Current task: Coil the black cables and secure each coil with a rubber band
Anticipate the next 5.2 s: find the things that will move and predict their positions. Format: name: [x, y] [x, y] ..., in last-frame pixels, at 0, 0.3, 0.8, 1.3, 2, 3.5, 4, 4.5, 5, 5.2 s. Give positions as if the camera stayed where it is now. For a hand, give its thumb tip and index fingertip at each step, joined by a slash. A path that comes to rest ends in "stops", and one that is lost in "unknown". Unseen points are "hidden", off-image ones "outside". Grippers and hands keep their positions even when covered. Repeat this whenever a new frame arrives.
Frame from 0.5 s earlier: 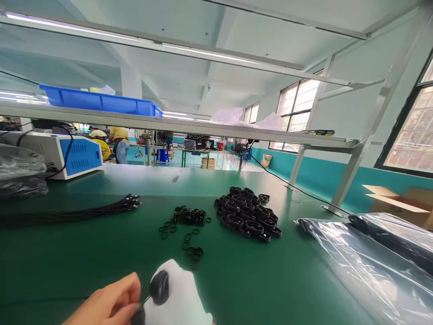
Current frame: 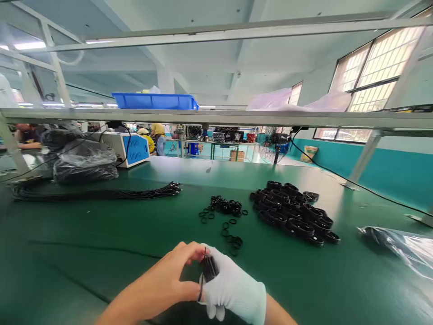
black cable: [210, 269] [197, 278] [205, 262] [218, 266] [211, 284] [201, 276] [198, 276] [197, 273] [195, 275] [197, 271]
black rubber band: [201, 287] [199, 278] [195, 265] [202, 273] [209, 282] hidden hidden hidden hidden hidden
right hand: [192, 300]/[192, 257] [188, 297]/[197, 251] [198, 292]/[197, 265] [214, 301]/[206, 263] [216, 281]/[187, 281] [189, 299]/[190, 274] [189, 299]/[185, 274] [201, 270]/[185, 276] [194, 272]/[183, 269] [196, 272]/[189, 259]

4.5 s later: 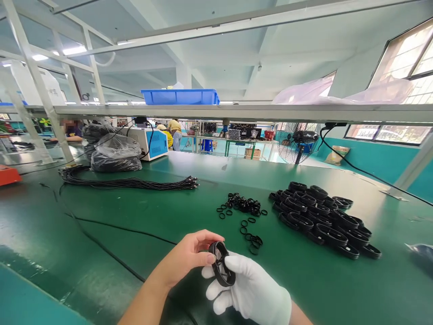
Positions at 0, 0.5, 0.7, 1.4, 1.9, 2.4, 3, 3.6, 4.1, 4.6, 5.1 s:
black cable: [222, 264] [219, 265] [222, 262] [222, 267] [223, 264] [225, 262] [224, 259] [227, 259] [222, 256] [225, 254] [226, 252]
left hand: [216, 258]/[223, 241] [208, 245]/[221, 244] [206, 248]/[215, 243] [208, 252]/[222, 250] [209, 248]/[221, 249] [213, 247]/[227, 244] [213, 244]/[225, 242] [217, 252]/[219, 262] [219, 251]/[224, 240] [216, 247]/[222, 235] [213, 240]/[218, 235]
right hand: [226, 260]/[209, 264] [220, 261]/[208, 257] [223, 261]/[213, 249] [217, 287]/[213, 260] [219, 284]/[212, 257] [221, 270]/[218, 256] [220, 272]/[215, 252] [225, 266]/[217, 253] [220, 275]/[212, 253] [220, 264]/[220, 237] [224, 263]/[225, 239]

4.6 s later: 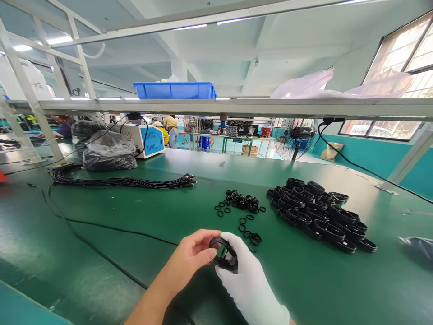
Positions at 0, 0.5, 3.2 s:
black cable: [96, 251] [96, 251] [135, 300]
left hand: [214, 247]/[220, 234] [211, 240]/[216, 234] outside
right hand: [219, 264]/[218, 236] [222, 263]/[223, 238] [243, 245]/[241, 241]

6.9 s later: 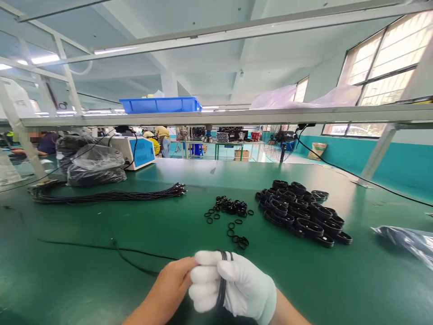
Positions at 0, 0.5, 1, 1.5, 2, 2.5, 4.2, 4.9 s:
black cable: [223, 280] [218, 292] [215, 289] [214, 289] [212, 306] [219, 295] [211, 299] [213, 288]
left hand: [198, 266]/[203, 280] [202, 289]/[202, 294] [193, 277]/[196, 295] [205, 299]/[200, 301] [199, 272]/[199, 280] [214, 274]/[212, 275] [201, 286]/[219, 285] [207, 276]/[208, 267]
right hand: [227, 269]/[212, 265] [208, 286]/[198, 288] [215, 270]/[204, 267] [202, 278]/[194, 276] [201, 294]/[188, 312] [221, 299]/[205, 316] [226, 281]/[209, 262] [198, 307]/[192, 305]

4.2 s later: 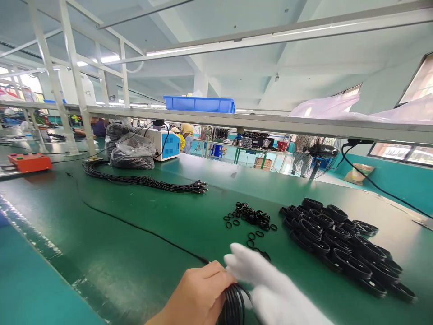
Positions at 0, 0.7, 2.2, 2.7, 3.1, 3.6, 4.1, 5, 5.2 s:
black cable: [233, 305] [236, 294] [229, 299] [246, 268] [239, 258] [241, 267] [228, 286] [248, 277] [247, 279]
black rubber band: [262, 267] [262, 267] [262, 267] [241, 242] [234, 255] [221, 280] [235, 314] [231, 277] [234, 280]
left hand: [224, 288]/[242, 293] [228, 279]/[229, 270] [226, 250]/[230, 255] [238, 242]/[233, 251] unknown
right hand: [257, 293]/[233, 266] [222, 309]/[213, 304] [218, 323]/[212, 306] [228, 274]/[226, 263] [229, 270]/[233, 257] [230, 278]/[228, 259] [215, 318]/[226, 244] [249, 311]/[233, 268] [246, 308]/[232, 269]

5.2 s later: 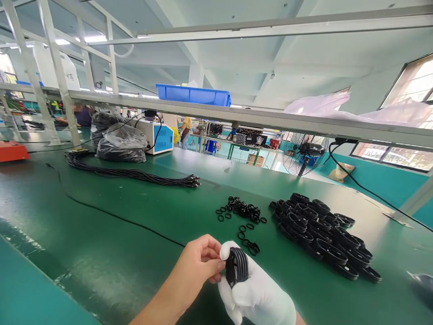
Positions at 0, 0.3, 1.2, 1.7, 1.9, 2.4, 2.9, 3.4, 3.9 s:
black cable: [237, 268] [234, 269] [218, 275] [220, 267] [220, 268] [217, 272] [215, 271] [217, 264] [217, 267]
black rubber band: [225, 270] [233, 266] hidden hidden hidden hidden hidden hidden hidden
left hand: [229, 261]/[225, 258] [218, 249]/[223, 238] [231, 250]/[218, 252] [222, 263]/[215, 266] [216, 256]/[213, 266] [203, 262]/[222, 255] [201, 251]/[218, 249] [205, 256]/[218, 247] [204, 250]/[216, 250]
right hand: [235, 296]/[223, 259] [235, 288]/[209, 257] [213, 270]/[209, 262] [212, 284]/[211, 261] [216, 281]/[211, 261] [212, 300]/[207, 268] [224, 256]/[203, 261] [211, 281]/[207, 258] [212, 284]/[205, 259]

